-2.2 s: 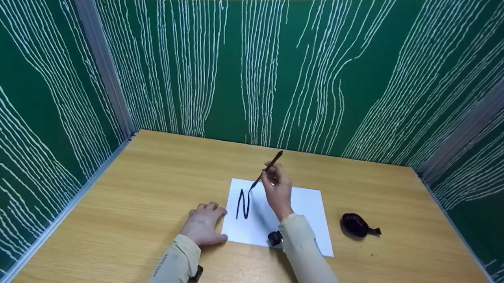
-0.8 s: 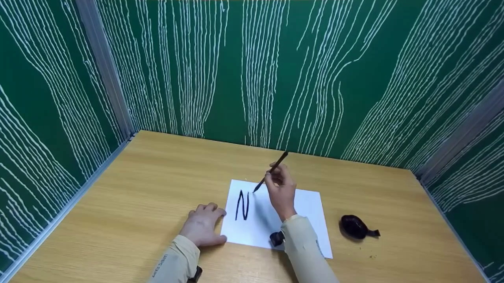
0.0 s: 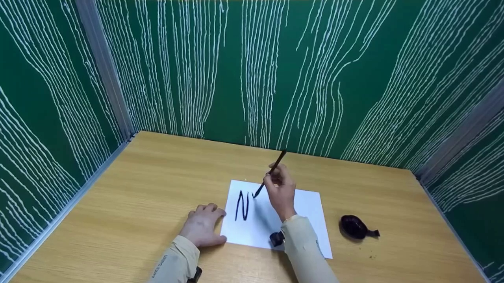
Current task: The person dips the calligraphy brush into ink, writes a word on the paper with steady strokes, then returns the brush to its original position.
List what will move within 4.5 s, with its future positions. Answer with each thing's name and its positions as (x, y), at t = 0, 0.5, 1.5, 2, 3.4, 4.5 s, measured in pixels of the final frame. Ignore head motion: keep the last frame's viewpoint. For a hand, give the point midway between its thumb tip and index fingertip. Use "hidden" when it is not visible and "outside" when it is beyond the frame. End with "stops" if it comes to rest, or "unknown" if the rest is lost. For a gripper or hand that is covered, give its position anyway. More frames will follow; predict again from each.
dark calligraphy brush: (270, 175) (270, 176) (271, 180) (271, 182) (280, 175) (281, 172)
right hand: (277, 169) (278, 171) (280, 173) (279, 174) (289, 169) (290, 167)

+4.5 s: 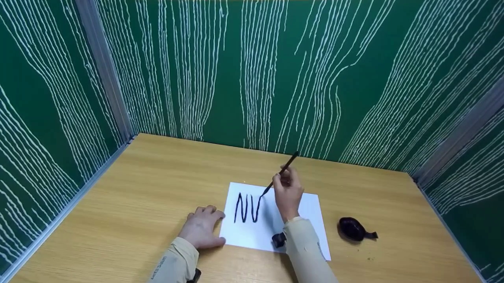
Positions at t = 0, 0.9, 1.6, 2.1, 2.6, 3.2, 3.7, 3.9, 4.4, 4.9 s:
dark calligraphy brush: (280, 175) (278, 171) (290, 177) (290, 178) (287, 179) (286, 180) (287, 180) (285, 181) (285, 183) (284, 186)
right hand: (288, 170) (287, 166) (299, 173) (298, 174) (295, 176) (294, 176) (294, 177) (293, 177) stops

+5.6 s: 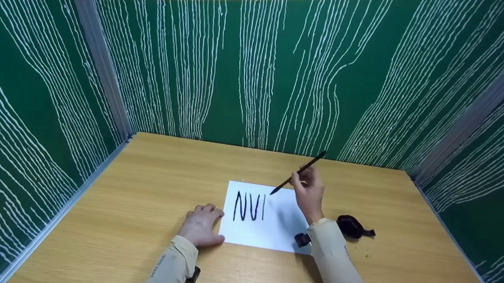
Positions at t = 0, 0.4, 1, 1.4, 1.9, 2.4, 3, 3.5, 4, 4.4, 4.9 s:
dark calligraphy brush: (298, 173) (296, 173) (294, 175) (294, 175) (292, 176) (292, 176) (291, 177) (291, 178) stops

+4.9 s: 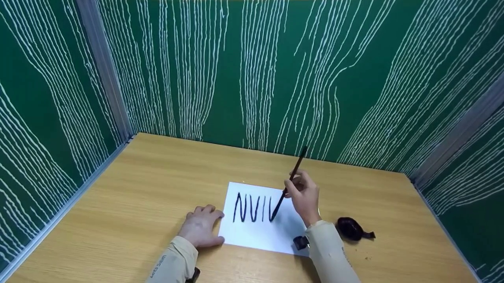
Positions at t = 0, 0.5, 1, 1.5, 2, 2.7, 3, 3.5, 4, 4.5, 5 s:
dark calligraphy brush: (289, 183) (288, 184) (302, 175) stops
right hand: (297, 175) (297, 176) (310, 171) stops

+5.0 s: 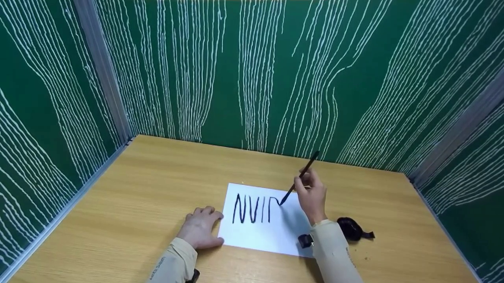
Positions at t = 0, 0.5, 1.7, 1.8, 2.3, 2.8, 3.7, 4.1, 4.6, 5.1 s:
dark calligraphy brush: (299, 178) (299, 179) (297, 181) (297, 182) (294, 184) (291, 185) (287, 185) (301, 177) (309, 174) (307, 173)
right hand: (307, 173) (308, 173) (305, 175) (305, 175) (302, 177) (300, 177) (295, 178) (309, 171) (320, 165) (316, 167)

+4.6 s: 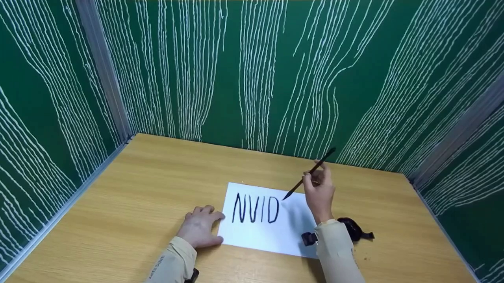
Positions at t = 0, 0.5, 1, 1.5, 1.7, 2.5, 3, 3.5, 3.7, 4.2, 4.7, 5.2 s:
dark calligraphy brush: (309, 174) (307, 174) (304, 175) (304, 176) (304, 176) (303, 177) (304, 177) (304, 179) (304, 179) (303, 183) (301, 186) (301, 187)
right hand: (320, 166) (316, 167) (313, 170) (312, 170) (312, 170) (311, 171) stops

